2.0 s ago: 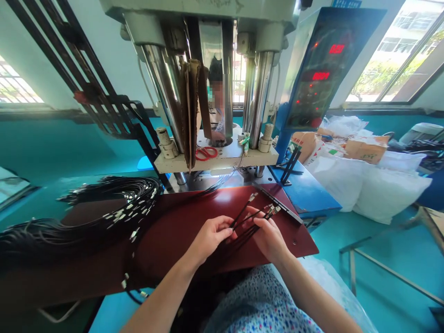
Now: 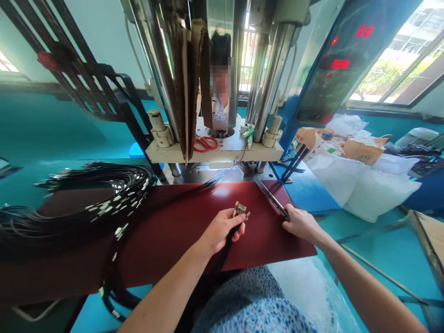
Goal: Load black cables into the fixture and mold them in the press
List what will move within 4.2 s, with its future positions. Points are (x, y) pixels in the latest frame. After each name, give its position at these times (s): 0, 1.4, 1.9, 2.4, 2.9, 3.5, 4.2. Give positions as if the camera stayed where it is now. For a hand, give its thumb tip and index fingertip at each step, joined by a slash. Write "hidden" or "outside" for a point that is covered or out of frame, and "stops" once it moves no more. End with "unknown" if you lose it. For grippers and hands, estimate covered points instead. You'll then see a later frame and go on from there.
bunch of black cables with metal plugs: (225, 242) (220, 251) (223, 253) (223, 257) (221, 252) (223, 256) (225, 251)
slotted metal fixture bar: (274, 202) (251, 210) (250, 211) stops
left hand: (248, 214)/(245, 219) (246, 221)/(242, 221) (251, 224)/(245, 231) (249, 224)/(246, 228) (245, 219)/(238, 225) (246, 220)/(241, 224) (240, 218)/(237, 223)
right hand: (289, 221)/(288, 218) (257, 218)/(249, 217) (256, 220)/(248, 218) stops

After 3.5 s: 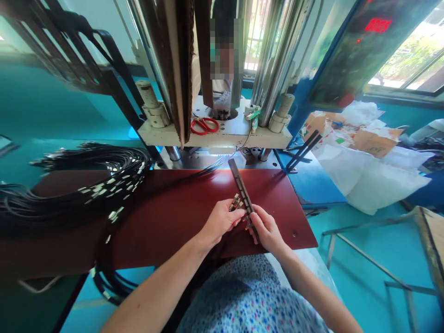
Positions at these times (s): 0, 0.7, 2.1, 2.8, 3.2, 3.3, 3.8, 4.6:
bunch of black cables with metal plugs: (221, 243) (223, 239) (221, 237) (218, 236) stops
single black cable with metal plug: hidden hidden hidden (211, 200) (212, 202) (211, 202) (196, 197) outside
left hand: (247, 210)/(241, 214) (240, 207)/(237, 212) (239, 200)/(234, 206) (226, 194)/(222, 194) (231, 196)/(225, 202) (231, 196)/(226, 202) (213, 185)/(219, 191) outside
right hand: (251, 213)/(244, 209) (255, 212)/(247, 209) (253, 213)/(248, 200) stops

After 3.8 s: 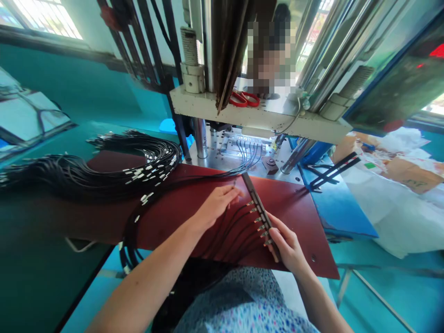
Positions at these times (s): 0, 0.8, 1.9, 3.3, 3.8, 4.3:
bunch of black cables with metal plugs: (232, 240) (231, 240) (232, 235) (232, 212) stops
slotted metal fixture bar: (262, 216) (264, 217) (259, 219) (254, 209) stops
slotted metal fixture bar: (248, 139) (248, 139) (248, 139) hidden hidden (256, 146)
bunch of black cables with metal plugs: (205, 178) (205, 178) (205, 178) (220, 175) (217, 177) (227, 178)
single black cable with metal plug: (222, 198) (89, 253) hidden hidden hidden hidden
left hand: (240, 190)/(244, 197) (84, 199)/(90, 178) (248, 199)/(244, 206) (239, 178)/(236, 177) (235, 176)/(235, 175) (241, 184)/(242, 183)

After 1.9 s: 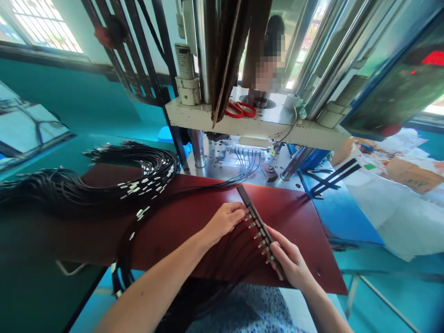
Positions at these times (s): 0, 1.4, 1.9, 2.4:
bunch of black cables with metal plugs: (233, 250) (232, 224) stops
slotted metal fixture bar: (261, 230) (255, 219) stops
slotted metal fixture bar: (246, 148) hidden hidden (254, 154)
bunch of black cables with metal plugs: (201, 188) (219, 186) (216, 188) (225, 189)
left hand: (248, 211)/(244, 218) (238, 187)/(235, 185) (234, 185)/(235, 184) (240, 194)/(241, 192)

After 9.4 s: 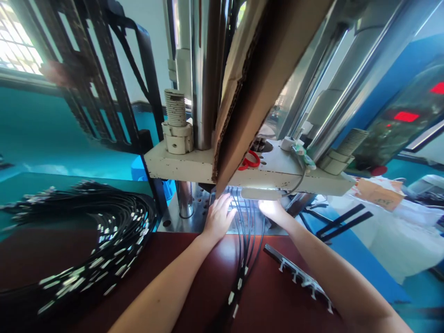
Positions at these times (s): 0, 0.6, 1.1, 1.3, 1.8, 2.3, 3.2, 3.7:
left hand: (233, 209)/(233, 199) (233, 209)/(234, 199) (257, 207)/(254, 204) (260, 207)/(256, 205) (256, 206)/(251, 199) (257, 206)/(252, 196) (252, 201)/(250, 191) (239, 204)/(237, 195)

